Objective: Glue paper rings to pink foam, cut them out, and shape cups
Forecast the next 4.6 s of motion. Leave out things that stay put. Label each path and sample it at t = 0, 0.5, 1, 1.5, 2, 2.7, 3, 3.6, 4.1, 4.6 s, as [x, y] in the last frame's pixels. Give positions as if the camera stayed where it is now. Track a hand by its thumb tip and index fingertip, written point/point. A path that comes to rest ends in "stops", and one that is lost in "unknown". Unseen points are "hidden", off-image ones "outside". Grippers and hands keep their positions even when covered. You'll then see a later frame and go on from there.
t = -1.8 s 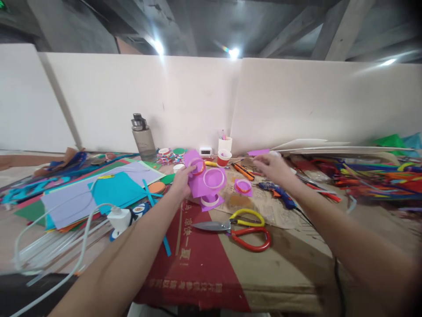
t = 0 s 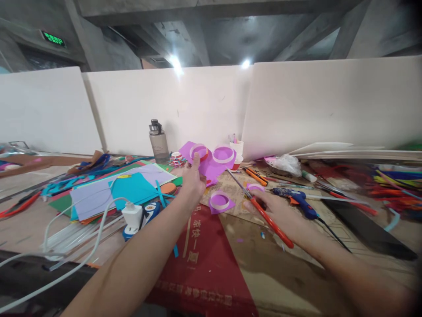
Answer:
pink foam with red-sided paper ring: [199, 155] [211, 156] [212, 156] [212, 154] [211, 155] [212, 156] [212, 157] [214, 159] [216, 162] [222, 158]
left hand: [199, 152]/[197, 158] [213, 155]/[209, 158] [224, 162]/[216, 156] [225, 163]/[217, 155] [225, 163]/[218, 157] [227, 164]/[218, 157] [227, 164]/[220, 158] [230, 167]/[223, 163] [228, 170]/[224, 166] [224, 171]/[223, 164]
right hand: [247, 205]/[243, 194] [247, 205]/[246, 207] [247, 205]/[254, 210] [245, 207]/[254, 214] [244, 207]/[253, 213] [245, 206]/[252, 213] [244, 207]/[252, 213] [245, 206]/[251, 212] [246, 197]/[253, 207] [248, 202]/[251, 203]

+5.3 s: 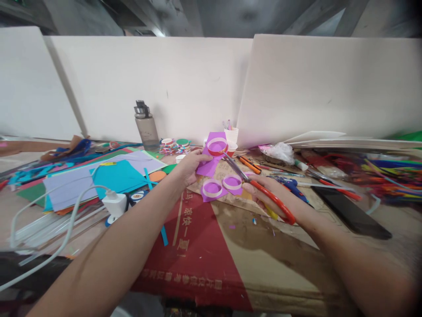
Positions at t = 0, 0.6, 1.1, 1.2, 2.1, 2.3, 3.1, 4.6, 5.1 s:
scissors with red and yellow handles: [253, 183] [277, 165] [275, 165] [272, 166] [254, 186] [252, 185] [251, 187] [272, 164] [273, 165]
pink foam with red-sided paper ring: [216, 146] [239, 162] [243, 167] [232, 156] [236, 151] [235, 150] [237, 162] [238, 166] [248, 171]
left hand: [216, 159]/[213, 154] [230, 172]/[230, 165] [233, 172]/[232, 170] [226, 163]/[223, 164] [228, 168]/[225, 165] [229, 168]/[226, 166] [232, 177]/[228, 177] [232, 177]/[233, 180] [238, 181]/[241, 175]
right hand: [242, 188]/[252, 196] [266, 157]/[266, 167] [260, 161]/[261, 167] [259, 161]/[261, 168] [241, 191]/[248, 196] [239, 190]/[251, 197] [237, 192]/[245, 198] [258, 165]/[261, 166] [258, 168]/[264, 161]

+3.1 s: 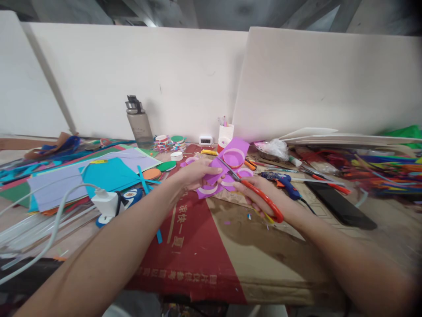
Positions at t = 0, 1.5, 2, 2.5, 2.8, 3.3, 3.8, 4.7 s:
scissors with red and yellow handles: [245, 183] [266, 160] [267, 161] [262, 163] [252, 176] [250, 179] stops
pink foam with red-sided paper ring: [232, 158] [233, 163] [242, 168] [224, 159] [211, 150] [218, 154] [220, 154] [217, 158]
left hand: [227, 173]/[223, 174] [227, 174]/[228, 177] [233, 177]/[235, 171] [224, 158]/[219, 154] [211, 147]/[204, 145] [218, 152]/[209, 148] stops
right hand: [232, 189]/[240, 195] [252, 161]/[256, 162] [252, 164]/[258, 157] [249, 173]/[252, 157] [242, 179]/[241, 173] [238, 181]/[238, 179] [238, 182]/[239, 181] [237, 181]/[238, 185]

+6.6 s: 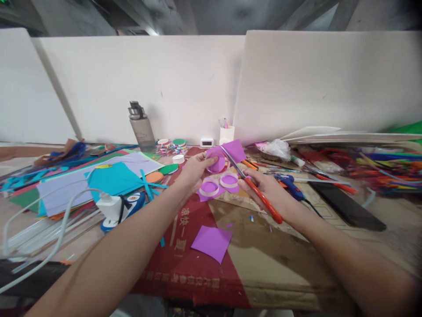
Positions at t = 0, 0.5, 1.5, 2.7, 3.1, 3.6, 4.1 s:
scissors with red and yellow handles: [248, 181] [249, 183] [248, 185] [250, 205] [253, 211] [247, 216] [247, 216]
pink foam with red-sided paper ring: [216, 160] [216, 162] [212, 166] [196, 158] [197, 159] [205, 162] [205, 163]
small notched pink foam offcut: hidden [236, 158] [234, 172] [232, 192] stops
left hand: [222, 159]/[219, 156] [222, 160]/[218, 157] [220, 160]/[218, 158] [194, 151]/[194, 148] [197, 152]/[195, 151] [205, 155]/[202, 153] [206, 155]/[202, 154]
right hand: [237, 184]/[244, 189] [238, 185]/[242, 189] [237, 188]/[245, 192] [241, 214]/[242, 207] [260, 217]/[240, 206] [243, 195]/[246, 196] [236, 193]/[242, 191]

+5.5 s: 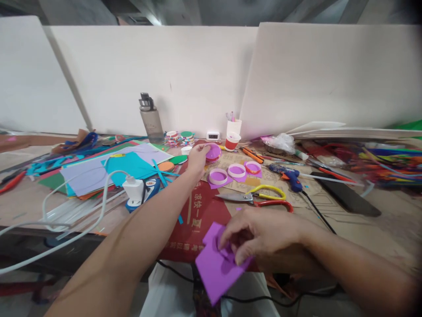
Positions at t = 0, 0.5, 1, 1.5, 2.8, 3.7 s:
blue hot glue gun: [290, 176] [290, 176] [290, 176] [290, 176] [288, 170] [274, 143]
pink foam with red-sided paper ring: [212, 152] [217, 154] [238, 164] [242, 161] [221, 152] [219, 155]
left hand: [211, 146]/[210, 146] [216, 147]/[215, 146] [243, 160]/[243, 156] [239, 148]/[251, 152] [213, 140]/[222, 141] [209, 143]/[222, 144]
right hand: [235, 266]/[220, 254] [238, 236]/[239, 243] [245, 170]/[246, 175] [249, 164]/[249, 169] [281, 169]/[285, 175] [262, 156]/[263, 146]

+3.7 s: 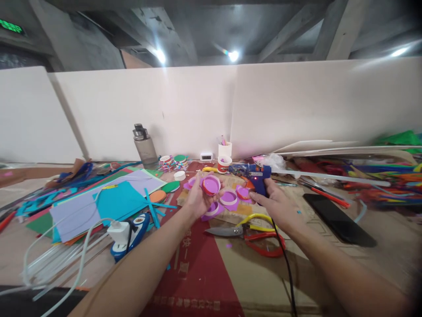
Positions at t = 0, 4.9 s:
pink foam with red-sided paper ring: [211, 185] [245, 191]
left hand: [201, 174]/[213, 173] [261, 198]/[258, 180]
right hand: [250, 190]/[251, 178] [252, 193]/[249, 187]

